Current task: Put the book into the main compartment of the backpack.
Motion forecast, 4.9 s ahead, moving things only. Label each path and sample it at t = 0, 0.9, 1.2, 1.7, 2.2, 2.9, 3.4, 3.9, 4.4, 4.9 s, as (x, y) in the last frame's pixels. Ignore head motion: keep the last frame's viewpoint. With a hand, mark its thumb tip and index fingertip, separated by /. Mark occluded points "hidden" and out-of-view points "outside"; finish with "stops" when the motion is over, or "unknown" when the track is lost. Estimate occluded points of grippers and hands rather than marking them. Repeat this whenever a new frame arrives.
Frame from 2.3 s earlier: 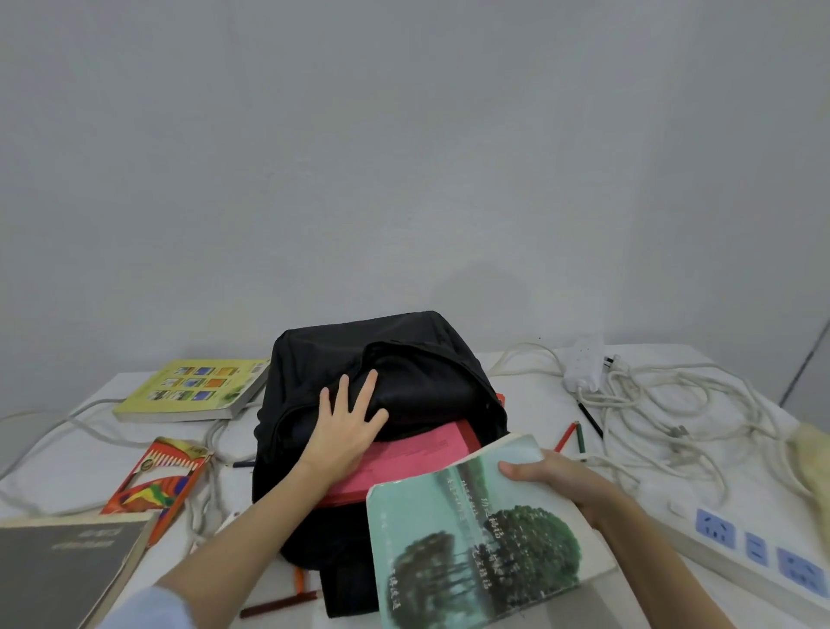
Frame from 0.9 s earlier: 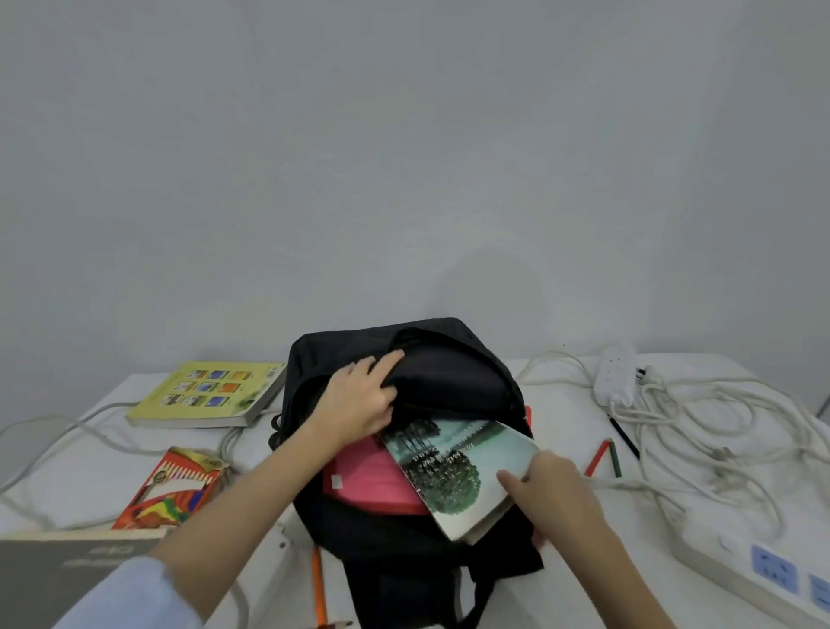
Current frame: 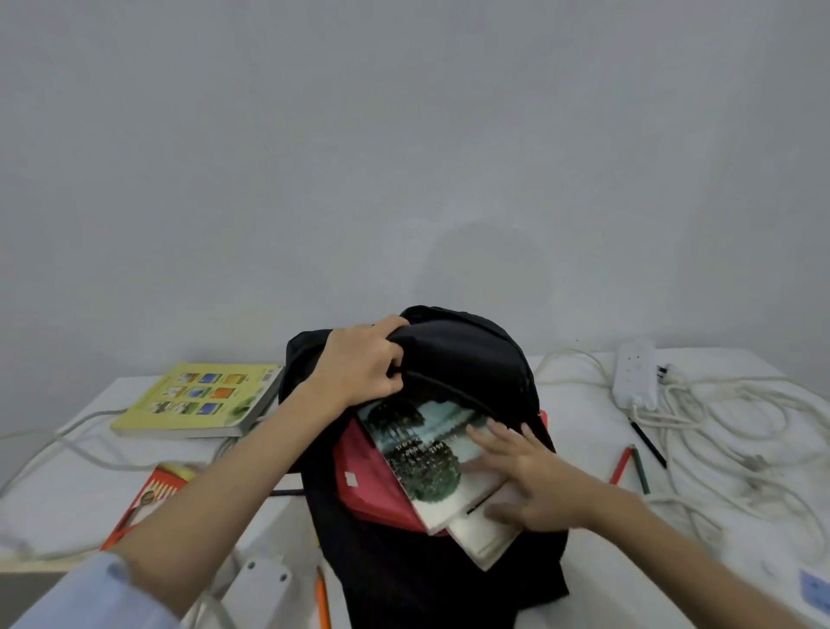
black backpack: (421, 447) (417, 460) (396, 464) (348, 484) (348, 484) (348, 484) (393, 468) (409, 468) (397, 452) (401, 449)
teal book with trees on the cover: (438, 467) (433, 450) (392, 492) stops
gray book: (32, 590) (32, 590) (32, 590) (32, 590) outside (424, 374) (497, 435) (479, 459) (429, 441) hidden
left hand: (393, 386)/(387, 382) (392, 409)/(389, 404) (371, 425)/(376, 451) (104, 512)/(98, 510) (68, 575)/(22, 557) (390, 531)/(362, 504) (369, 428)/(366, 385) (384, 394)/(386, 367) (371, 427)/(367, 355) (265, 432)/(223, 399)
right hand: (481, 503)/(455, 461) (418, 472)/(427, 456) (408, 463)/(408, 453) (366, 430)/(381, 379) (287, 475)/(246, 445) (464, 388)/(455, 377) (565, 449)/(529, 421) (514, 466)/(520, 458) (500, 447)/(490, 446) (404, 418)/(423, 406)

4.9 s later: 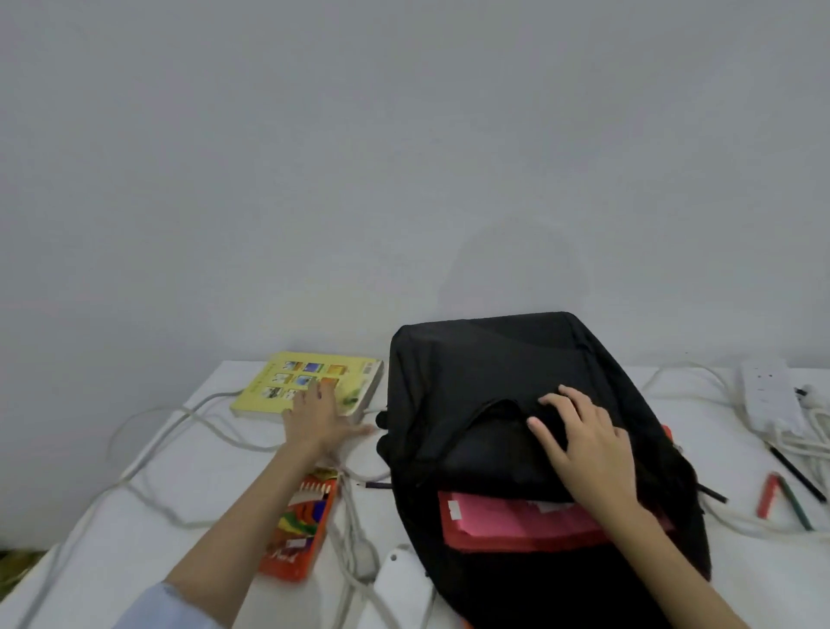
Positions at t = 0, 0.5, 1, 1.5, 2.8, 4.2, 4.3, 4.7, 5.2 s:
black backpack: (538, 454) (539, 457) (591, 478) (568, 458) (521, 458) (574, 468) (578, 472) (571, 469) (581, 478)
thick yellow and green book: (309, 384) (303, 345) (476, 453) (506, 450) (713, 552) (602, 453) (605, 460) (615, 500) hidden
left hand: (374, 423)/(330, 388) (286, 303)/(277, 325) (433, 301)/(450, 335) (417, 393)/(441, 406) (488, 481)/(505, 400) (532, 431)/(556, 400) (539, 443)/(551, 394) (547, 457)/(532, 399) (452, 438)/(464, 445)
right hand: (533, 422)/(545, 411) (543, 404)/(559, 413) (549, 406)/(558, 413) (629, 516)/(618, 523) (808, 575)/(712, 540) (562, 472)/(604, 510) (575, 475)/(602, 505) (624, 428)/(632, 389) (666, 458)/(670, 497)

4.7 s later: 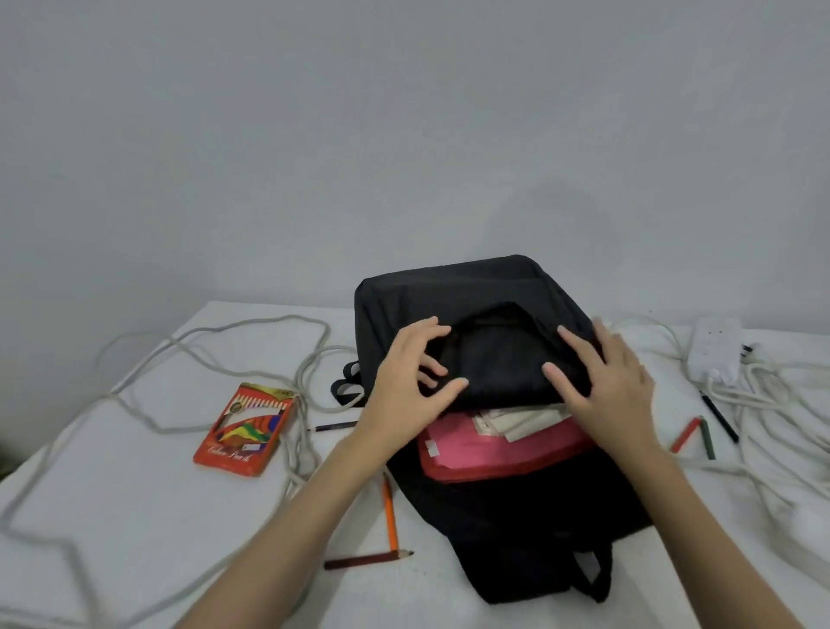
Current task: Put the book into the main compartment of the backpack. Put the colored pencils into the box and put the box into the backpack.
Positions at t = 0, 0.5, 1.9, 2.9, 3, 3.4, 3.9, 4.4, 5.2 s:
black backpack: (493, 396) (498, 402) (540, 296) (499, 203) (496, 204) (496, 234) (496, 228) (504, 230) (504, 230)
red and cream pencil box tray: (600, 385) (600, 385) (600, 385) (600, 385) (600, 385) (600, 385) (600, 385) (575, 388) (568, 476)
left hand: (466, 381)/(456, 329) (382, 360)/(401, 372) (424, 262)/(432, 268) (444, 223)/(386, 233) (434, 229)/(401, 252) (419, 235)/(395, 264) (404, 263)/(382, 253) (505, 384)/(491, 349) (488, 473)/(485, 449)
right hand: (547, 363)/(564, 330) (583, 391)/(579, 424) (691, 270)/(695, 274) (569, 163)/(589, 191) (567, 168)/(585, 190) (557, 159)/(581, 194) (545, 264)/(606, 233) (558, 399)/(547, 376) (574, 502)/(532, 456)

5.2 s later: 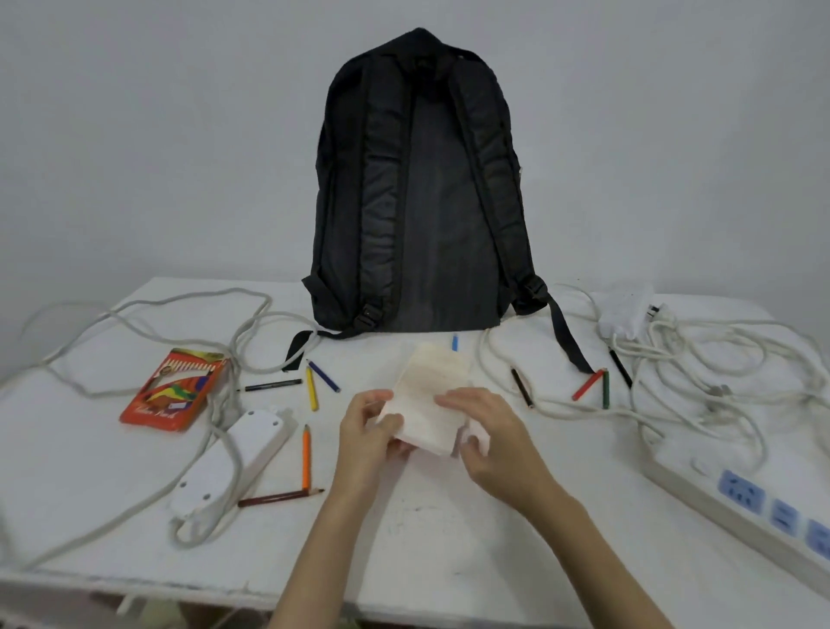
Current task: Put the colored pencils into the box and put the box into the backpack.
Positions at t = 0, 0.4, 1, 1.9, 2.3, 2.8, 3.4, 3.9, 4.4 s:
red colored pencil box sleeve: (174, 389) (174, 389) (174, 389) (174, 389) (174, 389) (185, 377) (428, 447) (428, 454) (408, 450)
red and cream pencil box tray: (429, 397) (426, 408) (441, 416) (436, 418) (431, 403) (451, 392) (516, 396) (507, 399) (491, 409)
left hand: (397, 418)/(395, 397) (375, 465)/(393, 422) (413, 449)/(405, 430) (419, 453)/(402, 417) (397, 434)/(378, 414) (223, 383)/(143, 370) (466, 489)/(416, 392) (467, 491)/(414, 404) (444, 495)/(402, 392)
right hand: (468, 437)/(433, 399) (430, 478)/(422, 464) (443, 460)/(474, 410) (450, 462)/(461, 443) (443, 452)/(451, 429) (450, 448)/(460, 415) (484, 426)/(479, 401) (465, 436)/(470, 412) (450, 450)/(460, 408)

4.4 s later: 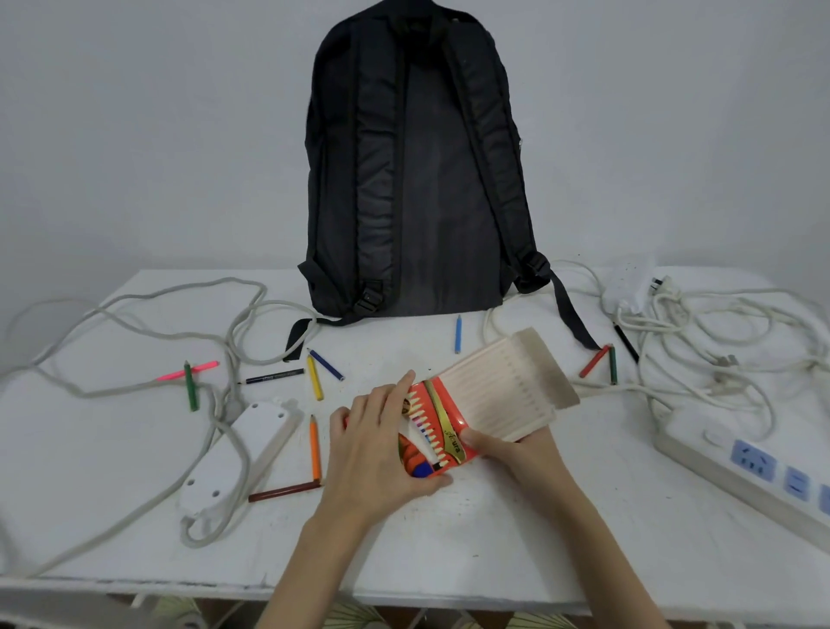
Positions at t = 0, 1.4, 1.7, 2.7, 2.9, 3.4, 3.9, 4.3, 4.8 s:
red colored pencil box sleeve: (418, 434) (446, 503) (445, 504) (441, 491) (442, 494) (441, 493) (456, 512) stops
red and cream pencil box tray: (503, 390) (457, 401) (459, 405) (445, 393) (446, 393) (441, 394) (430, 411) stops
black pencil: (626, 344) (626, 344) (626, 344) hidden hidden hidden (488, 367) (491, 384) (461, 414)
dark brown pencil: (527, 366) (527, 366) (527, 366) (527, 366) (527, 366) (504, 361) (449, 390) (438, 419) (442, 422)
left hand: (457, 478)/(409, 376) (449, 421)/(436, 377) (443, 420)/(432, 382) (428, 415)/(419, 376) (429, 415)/(419, 378) (425, 419)/(413, 380) (446, 422)/(418, 388) (445, 428)/(419, 389) (449, 429)/(420, 388)
right hand: (463, 433)/(470, 390) (478, 381)/(466, 370) (471, 388)/(466, 397) (571, 290)/(566, 294) (510, 345)/(539, 345) (497, 330)/(513, 342) (455, 365)/(458, 376) (479, 350)/(463, 353) (443, 408)/(452, 382)

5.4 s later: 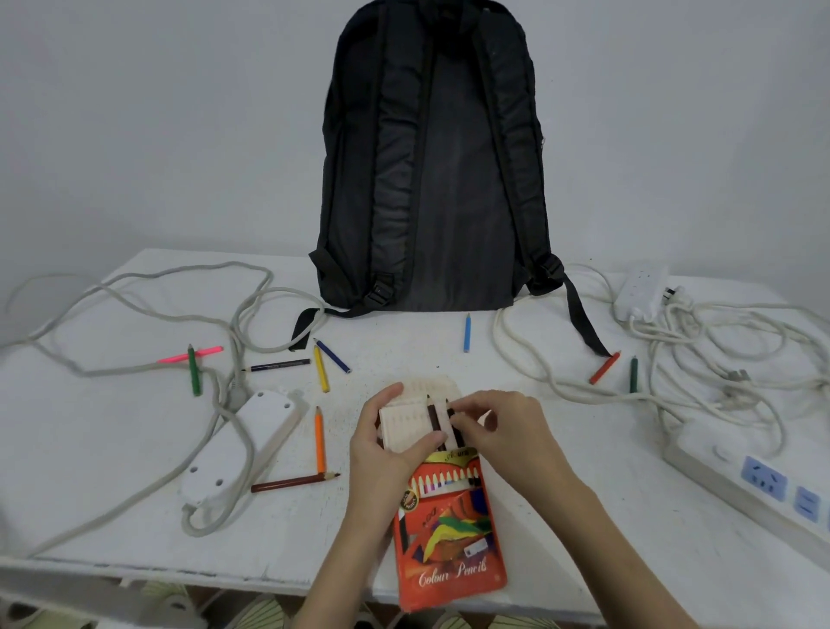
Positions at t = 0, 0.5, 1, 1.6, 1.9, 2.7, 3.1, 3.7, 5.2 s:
red colored pencil box sleeve: (445, 528) (296, 540) (111, 515) (87, 527) (85, 527) (90, 529) (97, 514) (78, 506) (94, 499)
red and cream pencil box tray: (418, 415) (297, 412) (119, 391) (131, 402) (132, 403) (138, 405) (135, 392) (109, 387) (106, 386)
black pencil: (455, 427) (320, 425) (107, 396) (70, 420) (66, 418) (83, 423) (83, 399) (66, 394) (55, 394)
dark brown pencil: (434, 421) (312, 426) (106, 397) (72, 420) (68, 418) (85, 423) (86, 399) (68, 394) (56, 394)
reddish-brown pencil: (293, 481) (291, 482) (290, 483) (168, 390) (197, 353) (143, 372) (137, 392) (116, 396) (121, 400)
dark blue pencil: (333, 357) (333, 357) (333, 357) (333, 357) (333, 357) (333, 357) (333, 357) hidden (158, 361)
dark purple pencil: (279, 364) (279, 364) (279, 364) (279, 364) (279, 364) (279, 364) (273, 366) (264, 367) (196, 336)
left hand: (442, 431)/(407, 386) (257, 394)/(278, 376) (63, 377)/(88, 362) (97, 375)/(124, 366) (101, 376)/(123, 366) (113, 378)/(135, 368) (102, 370)/(119, 355) (95, 377)/(95, 351) (116, 385)/(118, 348)
right hand: (453, 408)/(446, 400) (334, 412)/(326, 386) (280, 487)/(285, 467) (190, 373)/(213, 365) (225, 358)/(233, 373) (164, 368)/(176, 320) (150, 400)/(168, 354) (265, 357)/(264, 339) (139, 346)/(146, 355)

